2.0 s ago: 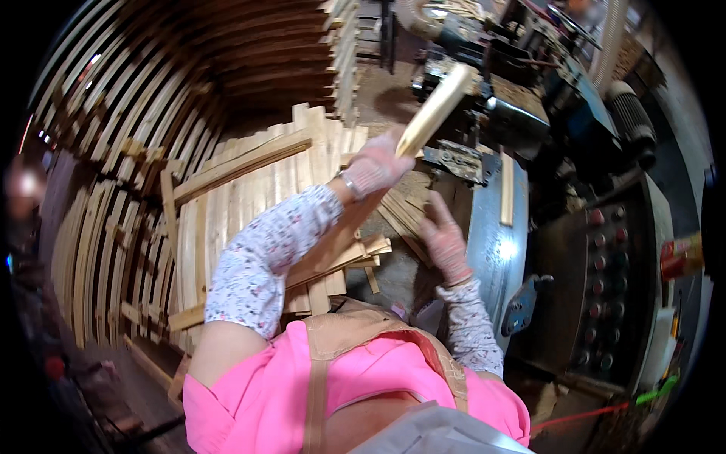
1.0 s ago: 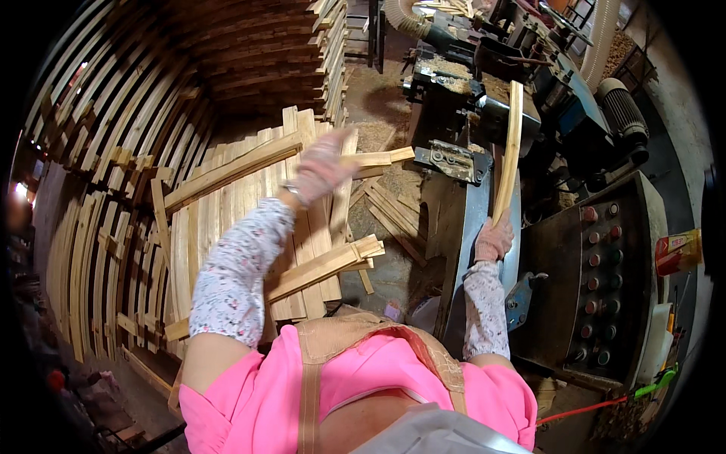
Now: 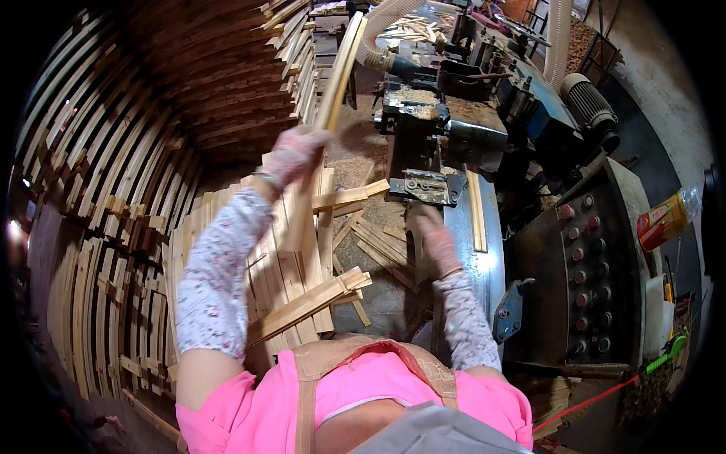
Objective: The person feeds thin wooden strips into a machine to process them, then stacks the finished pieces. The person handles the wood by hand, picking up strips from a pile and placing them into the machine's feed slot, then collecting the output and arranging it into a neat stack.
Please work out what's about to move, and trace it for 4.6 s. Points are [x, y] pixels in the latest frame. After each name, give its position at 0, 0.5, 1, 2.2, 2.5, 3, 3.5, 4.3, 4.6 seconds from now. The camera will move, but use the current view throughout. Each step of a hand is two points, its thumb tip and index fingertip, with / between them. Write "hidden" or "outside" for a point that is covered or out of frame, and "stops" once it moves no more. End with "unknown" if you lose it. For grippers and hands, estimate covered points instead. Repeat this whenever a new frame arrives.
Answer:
thin wooden strips: [326, 123] [476, 285] [490, 177] [500, 200] [500, 200] hidden hidden hidden hidden
thin wooden strips: hidden hidden hidden [409, 201] [481, 278] [504, 178] [478, 276] [484, 211] [484, 211]
thin wooden strips: hidden hidden hidden hidden [327, 242] [324, 241] [297, 233] [363, 196] [466, 274]
left hand: [328, 135]/[326, 141] [430, 252]/[426, 238] [366, 294]/[367, 259] [395, 175]/[393, 169] [381, 239]/[366, 208] [334, 233]/[321, 203] [303, 219]/[294, 189] [354, 183]/[341, 157] [400, 221]/[387, 188]
right hand: [418, 222]/[427, 207] [458, 355]/[476, 343] [474, 238]/[489, 229] [382, 272]/[402, 234] [460, 358]/[479, 342] [483, 243]/[501, 232] [466, 359]/[479, 349] [369, 275]/[386, 241] [451, 351]/[472, 334]

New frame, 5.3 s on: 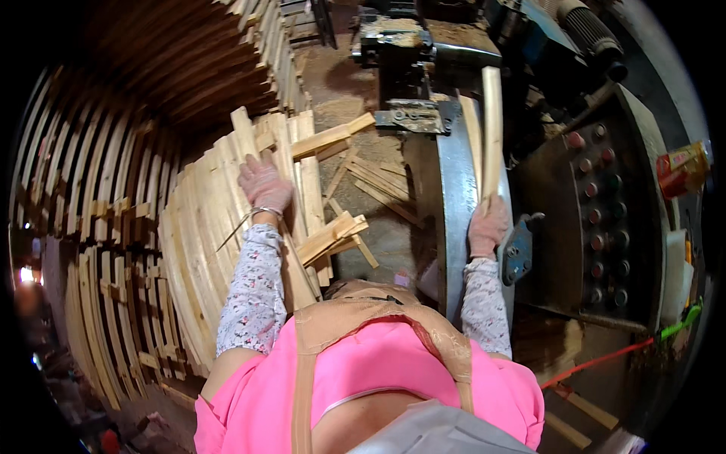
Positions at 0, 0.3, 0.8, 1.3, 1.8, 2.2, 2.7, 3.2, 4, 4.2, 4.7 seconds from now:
thin wooden strips: [491, 136] [474, 156] [501, 103] [475, 179] [470, 126] [466, 117] hidden hidden hidden hidden hidden
thin wooden strips: [267, 204] [265, 202] [266, 197] [265, 197] [260, 185] [354, 119] [490, 168] [474, 150] [474, 136] stops
thin wooden strips: hidden hidden hidden hidden hidden hidden hidden [250, 212] [267, 170] [309, 137] [480, 218]
left hand: [282, 177]/[265, 154] [282, 183]/[264, 158] [271, 185]/[266, 161] [273, 185]/[268, 161] [261, 159]/[241, 137] [367, 115]/[339, 89] [361, 181]/[354, 159] [263, 189]/[236, 167] [257, 129]/[234, 106] [295, 96]/[269, 77] [401, 176]/[398, 153]
right hand: [484, 204]/[493, 193] [476, 219]/[492, 205] [481, 172]/[500, 161] [468, 265]/[484, 249] [469, 163]/[471, 158] [390, 226]/[405, 191] [477, 252]/[496, 238] [470, 225]/[484, 212] [463, 174]/[472, 163] [423, 179]/[431, 156] [468, 291]/[489, 277]

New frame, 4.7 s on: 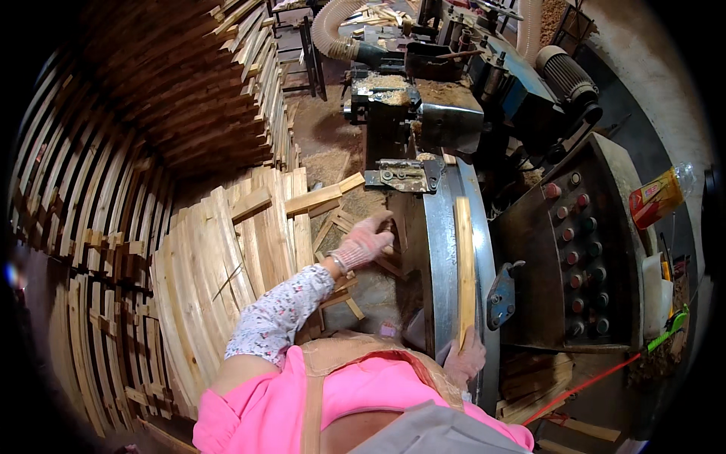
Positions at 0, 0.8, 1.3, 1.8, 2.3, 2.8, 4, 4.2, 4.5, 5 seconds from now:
thin wooden strips: [465, 270] [466, 270] [457, 192] [464, 169] hidden hidden hidden hidden hidden hidden
thin wooden strips: [230, 255] [240, 267] [252, 238] [430, 233] [460, 265] [487, 186] [449, 187] [450, 173] [450, 173] hidden
thin wooden strips: hidden hidden hidden hidden hidden [214, 275] [256, 200] [361, 189] [466, 291] [472, 155]
left hand: [391, 234]/[389, 212] [244, 255]/[228, 225] [253, 206]/[232, 171] [381, 192]/[374, 168] [258, 206]/[250, 189] [230, 258]/[207, 234] [312, 213]/[298, 186] [372, 204]/[361, 177] [406, 232]/[398, 207] [352, 231]/[334, 201]
right hand: [455, 338]/[475, 324] [457, 334]/[471, 322] [454, 228]/[461, 220] [417, 320]/[435, 299] [448, 334]/[465, 323] [469, 259]/[482, 250] [431, 213]/[434, 206] [378, 268]/[383, 235] [444, 357]/[458, 343] [463, 215]/[478, 202]

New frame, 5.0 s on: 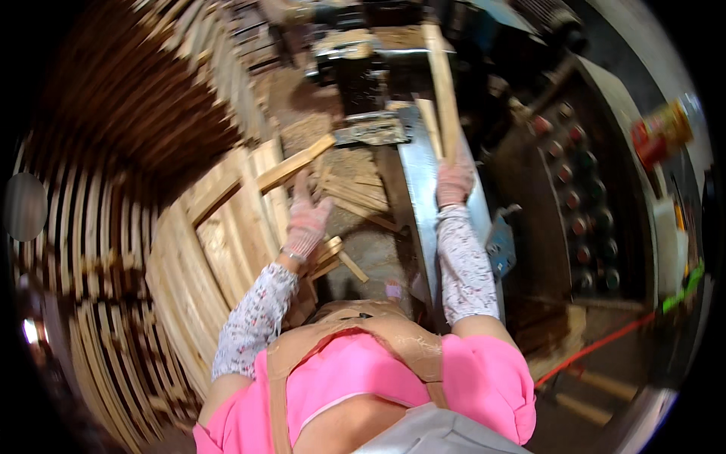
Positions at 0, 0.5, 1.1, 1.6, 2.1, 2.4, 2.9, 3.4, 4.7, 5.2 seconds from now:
thin wooden strips: [444, 96] [455, 219] [436, 152] [436, 152] hidden hidden hidden hidden hidden hidden
thin wooden strips: hidden [205, 278] [231, 202] [451, 226] [432, 94] [440, 180] [438, 156] [426, 133] hidden hidden
thin wooden strips: hidden hidden hidden hidden hidden [196, 269] [198, 275] [319, 137] [456, 206] [440, 133]
thin wooden strips: hidden hidden hidden hidden hidden hidden hidden [182, 301] [188, 304] [297, 175]
left hand: [325, 199]/[301, 171] [213, 271]/[189, 252] [220, 159]/[202, 147] [355, 186]/[344, 164] [290, 199]/[273, 178] [211, 262]/[185, 243] [198, 257]/[176, 241] [323, 126]/[295, 98] [202, 287]/[186, 278] [319, 152]/[311, 156]
right hand: [446, 162]/[459, 146] [461, 293]/[471, 279] [405, 185]/[407, 173] [451, 309]/[466, 290] [445, 177]/[457, 162] [454, 265]/[465, 250] [449, 220]/[455, 206] [371, 235]/[383, 199] [464, 277]/[479, 262] [436, 169]/[439, 165]

